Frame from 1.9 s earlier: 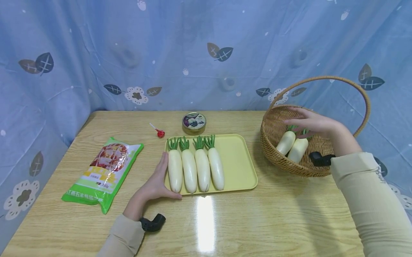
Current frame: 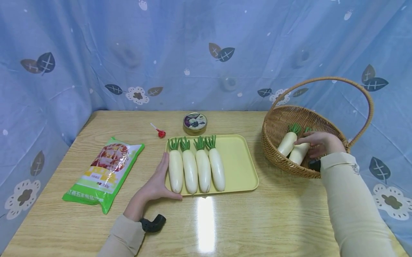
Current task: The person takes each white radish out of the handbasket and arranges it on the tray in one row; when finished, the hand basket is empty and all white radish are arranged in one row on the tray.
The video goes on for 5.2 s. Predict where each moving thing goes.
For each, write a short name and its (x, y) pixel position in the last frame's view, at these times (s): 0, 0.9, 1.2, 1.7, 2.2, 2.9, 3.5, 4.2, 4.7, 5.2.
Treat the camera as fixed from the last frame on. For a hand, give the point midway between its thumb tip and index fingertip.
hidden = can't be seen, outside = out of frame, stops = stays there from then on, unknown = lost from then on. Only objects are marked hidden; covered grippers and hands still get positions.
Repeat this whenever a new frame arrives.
white radish with green leaves: (299, 152) (299, 154) (300, 153) (302, 152) (302, 148) (304, 140) (301, 136) (294, 139) (287, 145) (278, 150)
right hand: (302, 138) (301, 141) (301, 142) (303, 140) (303, 135) (304, 126) (299, 121) (292, 121) (284, 127) (273, 132)

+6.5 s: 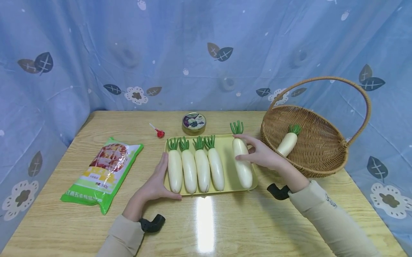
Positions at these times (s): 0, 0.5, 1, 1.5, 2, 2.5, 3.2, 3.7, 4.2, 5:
white radish with green leaves: (243, 163) (236, 165) (231, 167) stops
right hand: (236, 146) (229, 150) (225, 153) (223, 154) (222, 154) (225, 151) (230, 143) (239, 133) (252, 124) (273, 116)

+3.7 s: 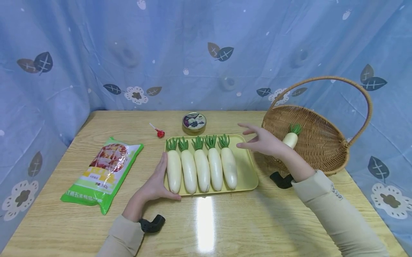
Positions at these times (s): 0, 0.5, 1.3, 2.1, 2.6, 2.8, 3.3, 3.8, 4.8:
right hand: (239, 134) (252, 124) (274, 116) (287, 115) (289, 119) (288, 122) (291, 129) (291, 133) (291, 136)

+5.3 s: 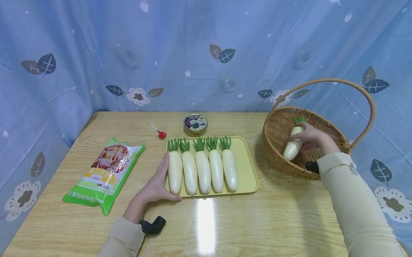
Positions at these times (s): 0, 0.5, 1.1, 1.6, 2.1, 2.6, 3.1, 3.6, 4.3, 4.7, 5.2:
white radish with green leaves: (294, 143) (295, 140) (297, 139) (297, 135) (301, 131) (299, 137) (294, 143) (284, 147) (265, 156) (254, 160) (247, 165)
right hand: (295, 131) (296, 127) (296, 124) (298, 120) (301, 113) (299, 119) (291, 125) (280, 130) (260, 139) (249, 144) (242, 150)

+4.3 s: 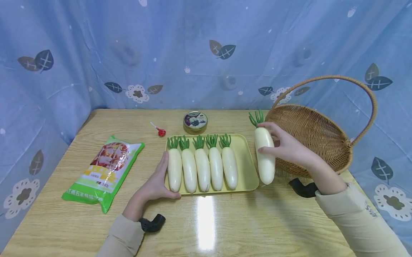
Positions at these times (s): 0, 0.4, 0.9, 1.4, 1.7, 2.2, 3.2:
white radish with green leaves: (265, 154) (254, 159) (247, 164) (244, 165) (243, 165) (244, 166) hidden
right hand: (260, 137) (249, 142) (242, 148) (239, 150) stops

